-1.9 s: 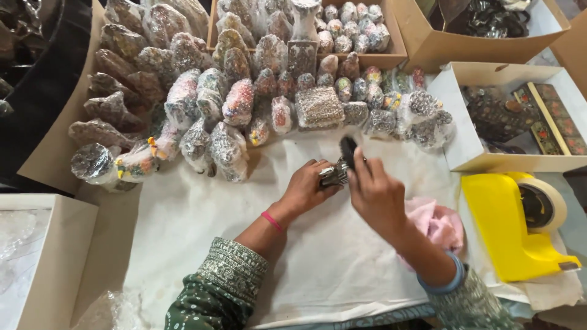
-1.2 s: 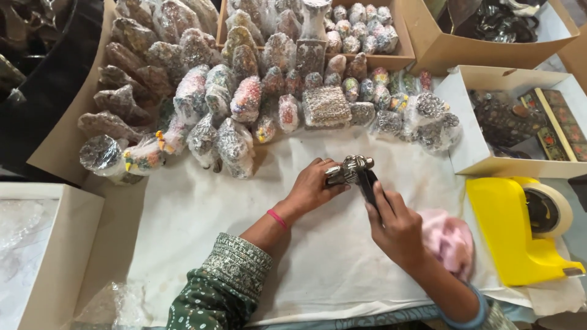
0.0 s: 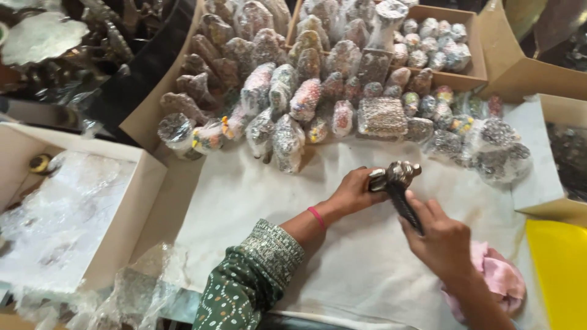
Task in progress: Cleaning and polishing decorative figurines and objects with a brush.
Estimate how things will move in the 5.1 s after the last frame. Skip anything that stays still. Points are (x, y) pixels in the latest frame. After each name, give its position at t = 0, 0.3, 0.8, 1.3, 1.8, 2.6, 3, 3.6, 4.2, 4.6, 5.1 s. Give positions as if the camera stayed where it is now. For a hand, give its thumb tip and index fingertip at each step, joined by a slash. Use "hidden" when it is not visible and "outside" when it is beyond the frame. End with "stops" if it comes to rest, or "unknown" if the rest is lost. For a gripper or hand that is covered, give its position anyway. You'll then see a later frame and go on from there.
metal lion figurine: (394, 176) (389, 177) (381, 172) (386, 173) (395, 183) (388, 173) (389, 178) (389, 175) (388, 174) (393, 180) (392, 179)
black brush: (404, 205) (419, 180) (409, 181) (411, 184) (428, 192) (422, 177) (415, 183) (425, 176) (395, 192) (418, 190) (413, 203)
left hand: (388, 197)/(389, 179) (391, 195)/(386, 188) (387, 194)/(386, 185) (389, 192)/(386, 184) (392, 199)/(400, 172) (388, 188)/(388, 180) (385, 189)/(383, 187) (386, 193)/(388, 185) (380, 195)/(382, 188) (390, 200)/(393, 181) (384, 194)/(392, 167)
right hand: (403, 218)/(413, 191) (411, 193)/(437, 169) (401, 194)/(424, 169) (404, 195)/(427, 171) (424, 198)/(437, 179) (420, 190)/(438, 173) (415, 190)/(430, 171) (418, 187)/(434, 164) (404, 202)/(405, 180) (425, 189)/(418, 183) (416, 204)/(413, 198)

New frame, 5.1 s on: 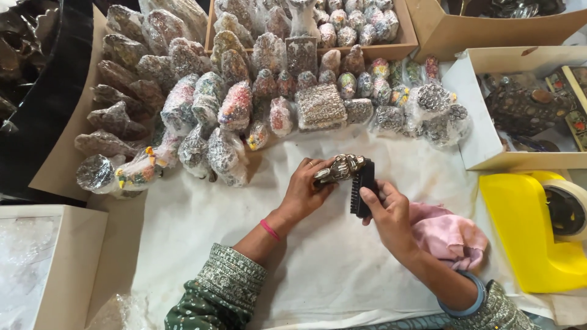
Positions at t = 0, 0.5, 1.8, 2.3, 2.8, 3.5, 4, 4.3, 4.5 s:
metal lion figurine: (338, 170) (345, 179) (339, 174) (342, 188) (336, 193) (340, 187) (342, 176) stops
black brush: (363, 188) (384, 174) (375, 190) (368, 180) (354, 195) (364, 173) (367, 180) (398, 170) (381, 183)
left hand: (334, 186)/(335, 157) (335, 193)/(347, 167) (336, 188)/(340, 164) (331, 190)/(343, 170) (325, 191)/(343, 177) (334, 196)/(339, 176) stops
right hand: (365, 189)/(363, 183) (382, 184)/(392, 161) (376, 196)/(380, 173) (375, 188)/(372, 167) (358, 204)/(355, 179) (366, 184)/(371, 162) (368, 194)/(373, 174) (398, 189)/(401, 169) (380, 197)/(390, 164)

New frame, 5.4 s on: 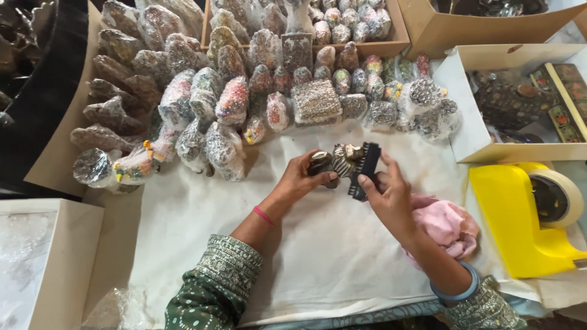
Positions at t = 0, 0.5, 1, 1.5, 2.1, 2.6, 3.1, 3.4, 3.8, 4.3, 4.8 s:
black brush: (365, 171) (366, 176) (370, 162) (363, 176) (365, 167) (375, 168) (366, 177) (358, 189) (374, 174) (367, 169) (369, 158)
left hand: (336, 177)/(333, 163) (336, 175)/(333, 163) (336, 181)/(337, 165) (338, 174)/(333, 159) (337, 174)/(333, 157) (337, 176)/(333, 158) (337, 177)/(334, 159) (338, 178)/(332, 160) (338, 180)/(332, 162) (349, 184)/(332, 141) (335, 181)/(353, 150)
right hand: (363, 178)/(380, 152) (366, 181)/(377, 156) (375, 163)/(369, 153) (359, 184)/(366, 162) (358, 183)/(375, 155) (366, 182)/(388, 158) (366, 180)/(368, 163) (353, 198)/(368, 178) (362, 192)/(380, 169) (365, 177)/(368, 161) (368, 169)/(379, 147)

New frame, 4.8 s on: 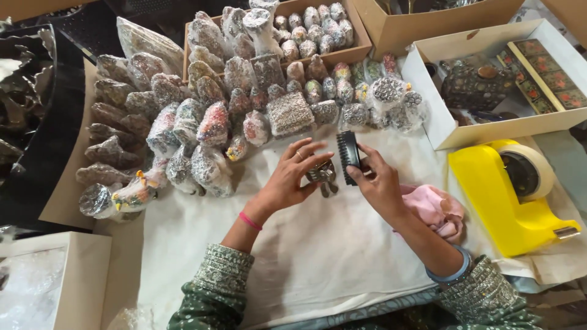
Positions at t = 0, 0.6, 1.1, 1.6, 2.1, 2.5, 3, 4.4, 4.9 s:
metal lion figurine: (322, 173) (318, 171) (319, 176) (317, 174) (315, 179) (316, 175) (308, 165) (305, 164) (301, 166)
black brush: (349, 158) (339, 177) (339, 169) (342, 166) (338, 172) (334, 189) (331, 172) (315, 179) (325, 188)
left hand: (319, 185)/(330, 152) (324, 190)/(312, 138) (320, 195)/(318, 139) (316, 196)/(318, 144) (314, 198)/(321, 150) (318, 185)/(319, 150) (286, 154)/(307, 151) (288, 157)/(303, 151) (296, 159)/(300, 155)
right hand: (349, 168)/(357, 146) (337, 188)/(345, 167) (336, 183)/(350, 162) (344, 179)/(345, 155) (341, 183)/(343, 157) (332, 195)/(340, 181) (339, 179)/(331, 164) (328, 183)/(319, 174) (325, 193)/(331, 182)

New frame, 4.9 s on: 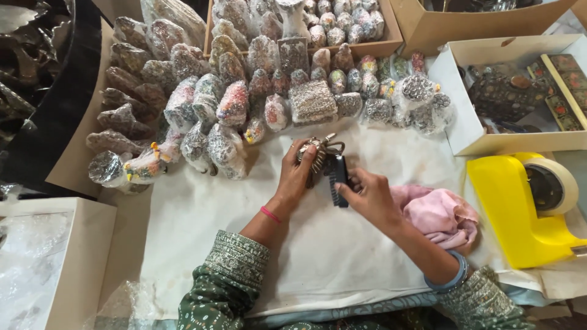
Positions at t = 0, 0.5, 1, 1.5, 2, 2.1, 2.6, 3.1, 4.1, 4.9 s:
metal lion figurine: (317, 155) (321, 157) (319, 156) (317, 154) (320, 155) (320, 153) (327, 167) (323, 164) stops
black brush: (338, 181) (346, 174) (349, 165) (346, 170) (364, 163) (372, 157) (354, 156) (344, 161) (342, 164) (339, 160)
left hand: (314, 148)/(317, 145) (320, 154)/(320, 147) (320, 154)/(318, 144) (309, 145)/(313, 144) (331, 164)/(317, 145) (330, 165)/(317, 142) (321, 162)/(322, 140) stops
right hand: (338, 185)/(346, 175) (344, 179)/(351, 171) (349, 174)/(355, 156) (344, 180)/(353, 163) (364, 169)/(369, 154) (373, 159)/(379, 143) (358, 168)/(361, 147) (353, 173)/(352, 157) (349, 171)/(347, 163) (347, 169)/(345, 159)

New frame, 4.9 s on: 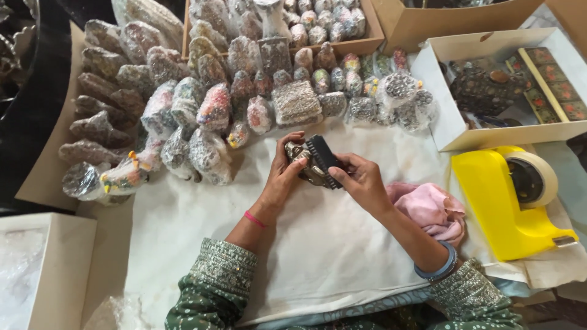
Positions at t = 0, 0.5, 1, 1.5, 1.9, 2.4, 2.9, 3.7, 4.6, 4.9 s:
metal lion figurine: (305, 164) (308, 165) (311, 164) (309, 160) (310, 158) (312, 156) (313, 153) (314, 158) stops
black brush: (325, 161) (331, 166) (363, 151) (332, 175) (346, 178) (329, 175) (318, 181) (334, 178) (339, 167) (331, 178)
left hand: (304, 161)/(301, 138) (297, 151)/(301, 140) (312, 153)/(302, 147) (310, 146)/(308, 145) (307, 147)/(306, 144) (306, 147)/(305, 137) (304, 145)/(307, 139) (317, 159)/(311, 147) stops
right hand: (333, 170)/(330, 160) (338, 178)/(338, 157) (363, 166)/(370, 144) (338, 189)/(338, 166) (352, 195)/(352, 173) (328, 190)/(335, 169) (330, 197)/(327, 176) (338, 181)/(336, 178) (344, 171)/(340, 167) (330, 185)/(336, 175)

